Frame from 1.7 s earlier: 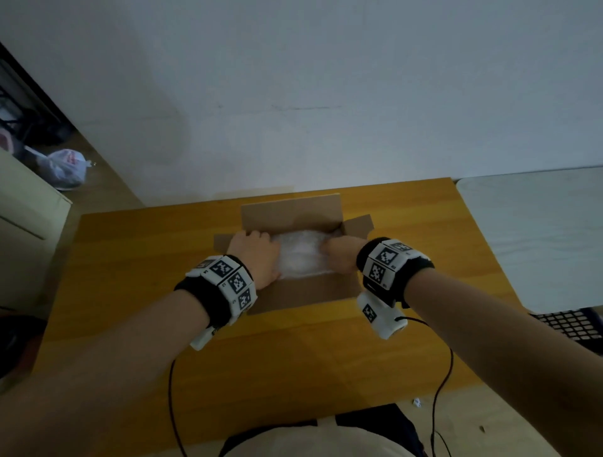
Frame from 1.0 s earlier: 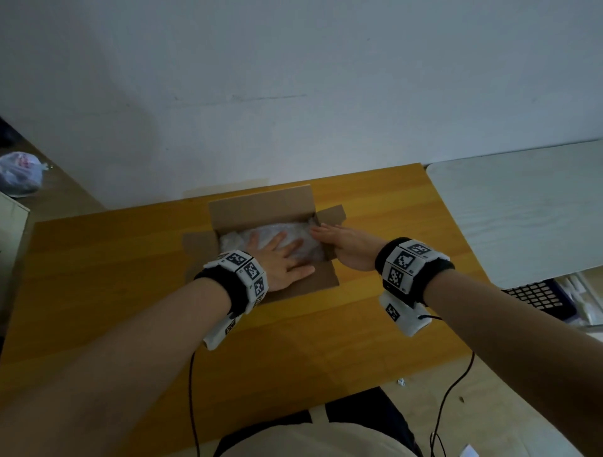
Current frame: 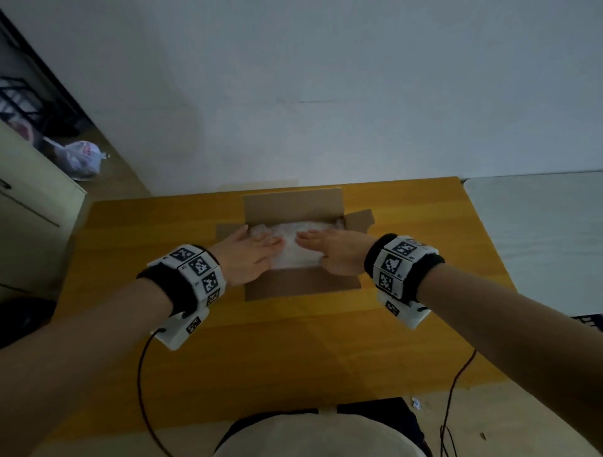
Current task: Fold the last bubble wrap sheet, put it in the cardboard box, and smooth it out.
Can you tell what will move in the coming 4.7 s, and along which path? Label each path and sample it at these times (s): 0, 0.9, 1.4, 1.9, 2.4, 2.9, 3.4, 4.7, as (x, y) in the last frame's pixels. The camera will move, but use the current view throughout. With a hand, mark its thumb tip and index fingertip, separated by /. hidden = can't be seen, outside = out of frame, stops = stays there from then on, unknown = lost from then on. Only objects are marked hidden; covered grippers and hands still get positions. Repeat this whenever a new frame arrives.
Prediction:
left hand: (277, 255)/(287, 237) (256, 272)/(266, 251) (271, 259)/(265, 266) (280, 259)/(290, 230) (283, 258)/(293, 234) (309, 271)/(320, 255) (331, 255)/(335, 238) (333, 261)/(343, 243)
right hand: (320, 253)/(298, 233) (288, 265)/(276, 255) (289, 250)/(274, 237) (291, 256)/(295, 232) (302, 250)/(299, 237) (338, 227)/(324, 218) (360, 239)/(346, 219) (372, 235)/(354, 229)

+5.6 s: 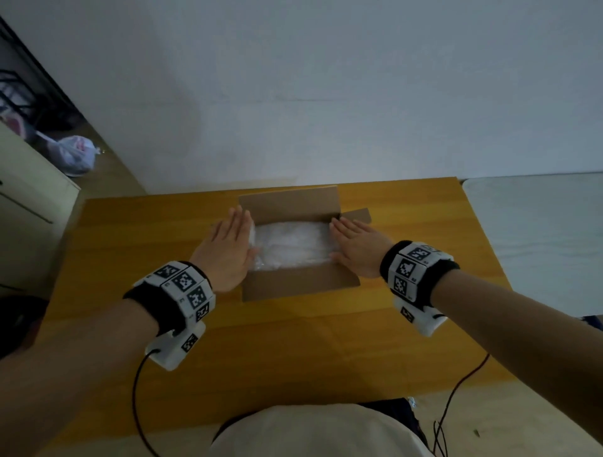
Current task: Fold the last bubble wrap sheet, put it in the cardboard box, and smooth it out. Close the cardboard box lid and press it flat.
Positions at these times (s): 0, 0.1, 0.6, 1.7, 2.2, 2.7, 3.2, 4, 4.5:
left hand: (256, 243)/(248, 212) (255, 244)/(249, 217) (276, 257)/(283, 232) (261, 260)/(275, 238) (256, 254)/(259, 257) (256, 253)/(271, 239) (255, 246)/(272, 231) (223, 250)/(216, 224) (222, 282)/(252, 253)
right hand: (332, 250)/(332, 221) (329, 254)/(331, 223) (320, 254)/(309, 227) (340, 259)/(331, 238) (340, 247)/(339, 251) (340, 247)/(338, 252) (340, 244)/(332, 243) (352, 258)/(362, 223) (365, 274)/(341, 248)

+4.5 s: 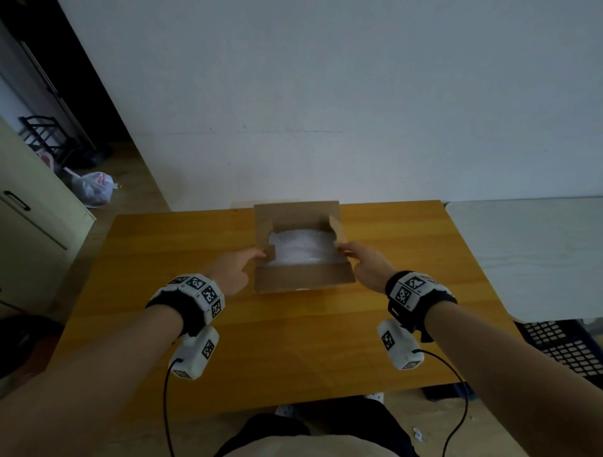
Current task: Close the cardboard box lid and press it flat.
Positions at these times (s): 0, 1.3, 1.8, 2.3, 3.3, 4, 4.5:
left hand: (239, 272)/(264, 249) (271, 248)/(281, 230) (286, 260)/(289, 248) (287, 260)/(290, 248) (284, 258)/(286, 236) (280, 259)/(281, 236) (276, 257)/(272, 233)
right hand: (360, 266)/(340, 246) (333, 244)/(336, 230) (317, 235)/(319, 202) (307, 214)/(306, 203) (304, 264)/(304, 234) (306, 260)/(308, 234) (325, 257)/(331, 234)

